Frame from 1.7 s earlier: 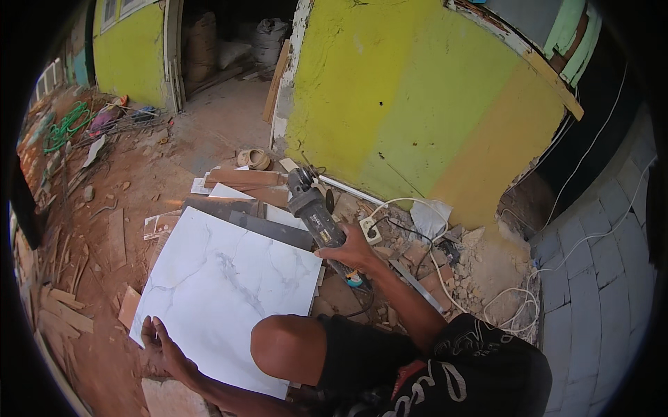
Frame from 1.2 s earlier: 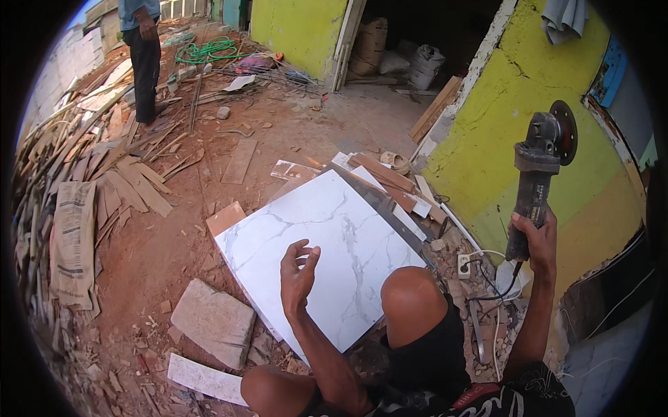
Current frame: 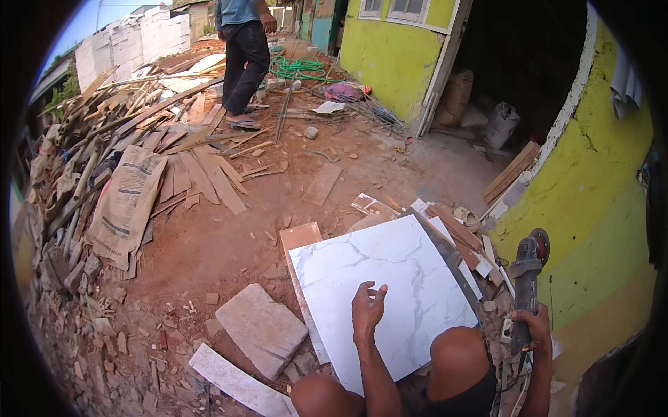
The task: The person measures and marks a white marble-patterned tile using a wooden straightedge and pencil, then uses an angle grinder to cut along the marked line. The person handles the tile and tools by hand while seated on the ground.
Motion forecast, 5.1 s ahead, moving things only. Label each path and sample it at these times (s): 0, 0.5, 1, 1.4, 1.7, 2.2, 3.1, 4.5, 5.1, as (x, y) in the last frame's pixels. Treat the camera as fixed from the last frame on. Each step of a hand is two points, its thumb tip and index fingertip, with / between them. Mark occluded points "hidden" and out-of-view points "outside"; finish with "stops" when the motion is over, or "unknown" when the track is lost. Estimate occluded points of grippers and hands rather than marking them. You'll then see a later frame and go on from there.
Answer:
dark grey angle grinder: (526, 289) (507, 321) (493, 334) (487, 342) (481, 345) (478, 344) (481, 345) (466, 288) (458, 286)
large white marble-patterned tile: (380, 294) (380, 294) (380, 294) (380, 294) (380, 294) (380, 294) (380, 294) (358, 308) (349, 308)
left hand: (385, 286)/(373, 284) (372, 281)/(369, 279) (377, 284)/(369, 283) (386, 292)/(376, 291) (386, 295)/(376, 294) (387, 295)/(377, 295) (382, 298)/(373, 298) (312, 310)/(306, 323) (302, 313)/(300, 325)
right hand: (516, 315)/(521, 308) (500, 338)/(502, 336) (484, 351)/(492, 343) (477, 360)/(489, 355) (471, 362)/(487, 358) (468, 362)/(489, 355) (472, 362)/(491, 353) (460, 305)/(462, 302) (450, 302)/(453, 299)

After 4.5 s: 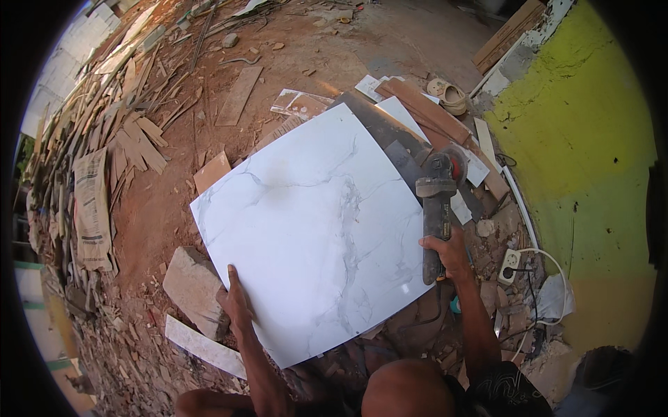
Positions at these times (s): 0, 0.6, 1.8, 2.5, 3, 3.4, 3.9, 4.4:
dark grey angle grinder: (436, 212) (423, 209) (377, 188) (293, 156) (296, 147) (300, 142) (294, 148) (289, 148)
left hand: (230, 266)/(238, 275) (223, 269)/(233, 278) (372, 273)/(370, 269) (312, 217)/(326, 221) (286, 181)/(298, 187) (293, 148)/(308, 146) (290, 152)/(303, 154) (284, 150)/(297, 153)
right hand: (425, 240)/(430, 233) (408, 237)/(416, 230) (361, 221)/(369, 212) (292, 186)/(307, 172) (295, 171)/(312, 157) (298, 156)/(316, 150) (295, 164)/(311, 157) (290, 166)/(302, 160)

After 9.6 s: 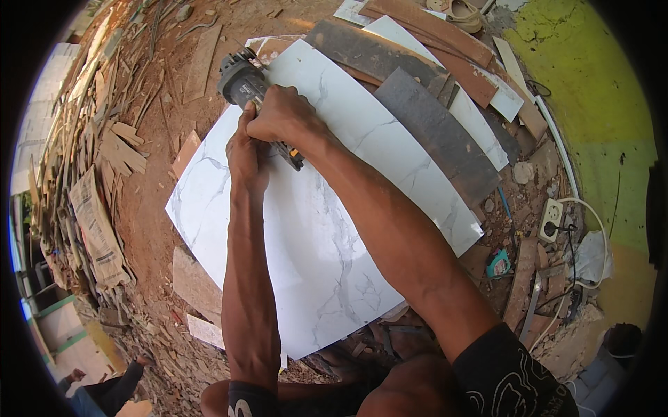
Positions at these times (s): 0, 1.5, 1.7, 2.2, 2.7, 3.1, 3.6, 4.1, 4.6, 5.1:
left hand: (248, 105)/(265, 107) (249, 111)/(263, 108) (250, 115)/(260, 107) (251, 110)/(267, 116) (253, 110)/(270, 118) (254, 111)/(271, 119) (254, 111)/(270, 119) (257, 112)/(273, 119) stops
right hand: (256, 123)/(273, 117) (258, 126)/(275, 117) (259, 126)/(274, 118) (260, 128)/(275, 119) (261, 130)/(278, 122) (263, 131)/(279, 121) (263, 131)/(280, 122) stops

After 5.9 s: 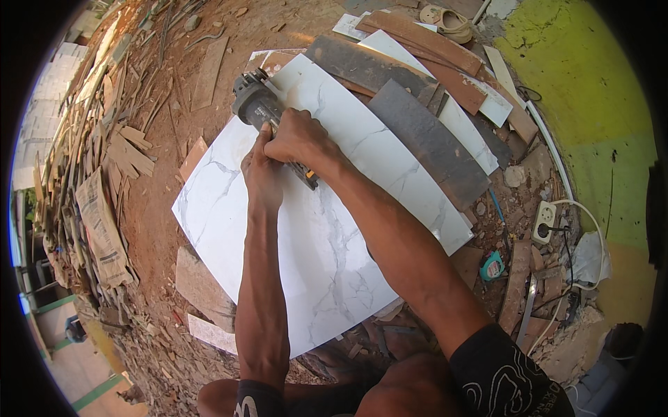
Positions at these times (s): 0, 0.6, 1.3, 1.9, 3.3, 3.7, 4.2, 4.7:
dark grey angle grinder: (271, 125) (271, 126) (271, 125) (274, 125) (278, 129) (278, 132) (281, 134) (284, 138)
left hand: (264, 125)/(281, 133) (264, 130)/(279, 130) (264, 125)/(279, 133) (266, 129)/(281, 133) (270, 133)/(287, 136) (271, 136)/(286, 136) (275, 137)/(293, 141) (277, 142)/(293, 144)
right hand: (274, 145)/(288, 136) (273, 147)/(290, 132) (271, 144)/(289, 131) (274, 146)/(291, 132) (278, 150)/(297, 136) (279, 151)/(296, 139) (284, 153)/(298, 148) (285, 154)/(303, 147)

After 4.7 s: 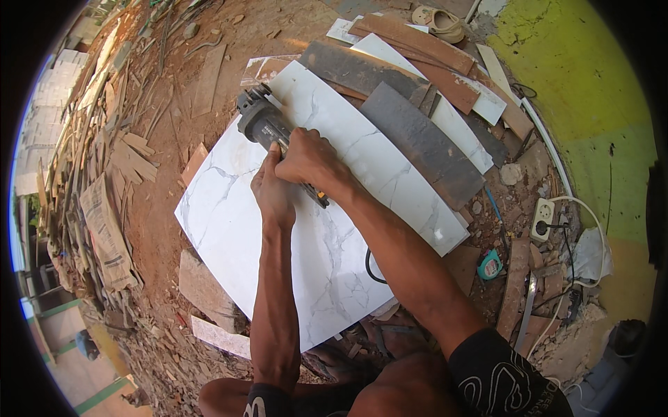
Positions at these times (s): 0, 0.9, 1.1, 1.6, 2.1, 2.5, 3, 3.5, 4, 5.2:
dark grey angle grinder: (280, 143) (286, 148) (286, 149) (290, 152) (292, 155) (293, 155) (275, 138) (271, 133) (277, 139) (293, 158)
left hand: (273, 147)/(289, 148) (279, 154)/(295, 155) (278, 155)/(294, 158) (282, 160)/(298, 160) (286, 164)/(301, 164) (286, 163)/(303, 162) (268, 143)/(283, 146) (264, 137)/(279, 139) (269, 142)/(284, 144) (289, 166)/(304, 162)
right hand: (281, 159)/(299, 151) (293, 167)/(307, 158) (295, 170)/(307, 162) (297, 173)/(312, 162) (298, 179)/(313, 167) (301, 178)/(314, 166) (282, 159)/(295, 148) (274, 153)/(289, 142) (279, 158)/(293, 146) (302, 180)/(317, 167)

